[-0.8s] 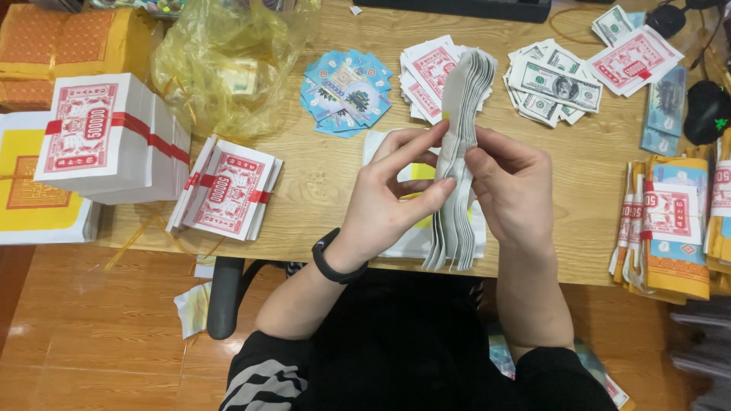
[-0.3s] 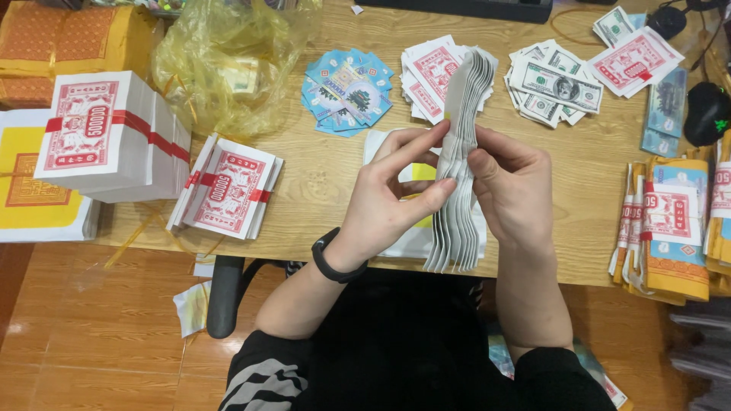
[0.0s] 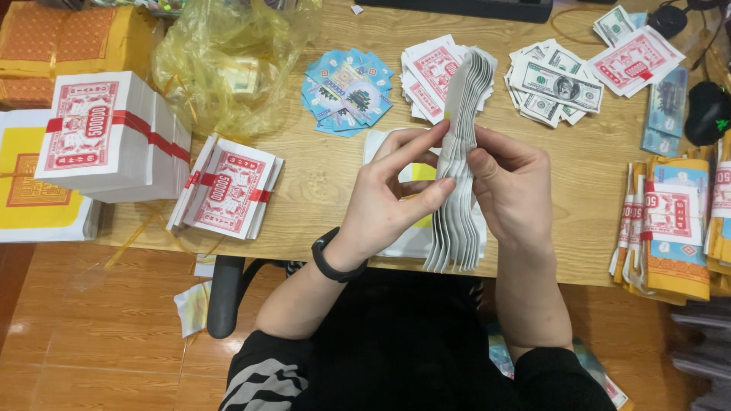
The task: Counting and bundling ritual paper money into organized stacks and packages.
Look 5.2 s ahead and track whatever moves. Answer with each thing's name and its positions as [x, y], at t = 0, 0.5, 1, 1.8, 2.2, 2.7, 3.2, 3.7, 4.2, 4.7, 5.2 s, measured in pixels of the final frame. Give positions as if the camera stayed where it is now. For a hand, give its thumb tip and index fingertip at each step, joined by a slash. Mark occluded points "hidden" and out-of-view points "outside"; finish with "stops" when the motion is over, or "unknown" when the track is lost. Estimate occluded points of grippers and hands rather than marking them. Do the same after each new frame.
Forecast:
white joss paper sheaf with yellow square: [451, 166] [443, 165] [382, 162] [364, 191] [372, 194] [337, 184] [312, 234] stops
white joss paper sheaf with yellow square: [464, 166] [456, 162] [458, 165] [541, 192] [560, 192] [490, 171] [332, 190] [316, 192] [316, 192] [316, 192] [308, 189]
small red-banded bundle of 500000 notes: [227, 187] [227, 187] [227, 187] [227, 187] [227, 187] [227, 187] [227, 187] [232, 183] [234, 185] [240, 195] [163, 202]
left hand: [453, 186]/[442, 122] [449, 184]/[437, 123] [351, 155]/[351, 122] [361, 183]/[366, 170] [348, 181]/[342, 145] [302, 177]/[297, 140] [261, 165]/[259, 142] [194, 204]/[191, 184] [248, 219]/[217, 194] [217, 214]/[189, 192] [124, 225]/[88, 198]
right hand: [466, 150]/[464, 125] [458, 157]/[466, 131] [489, 157]/[497, 129] [593, 175]/[592, 157] [618, 174]/[623, 153] [540, 139]/[547, 86] [340, 146]/[323, 136] [279, 149]/[274, 145] [206, 161]/[233, 163] [209, 183]/[200, 152] [241, 191]/[241, 170]

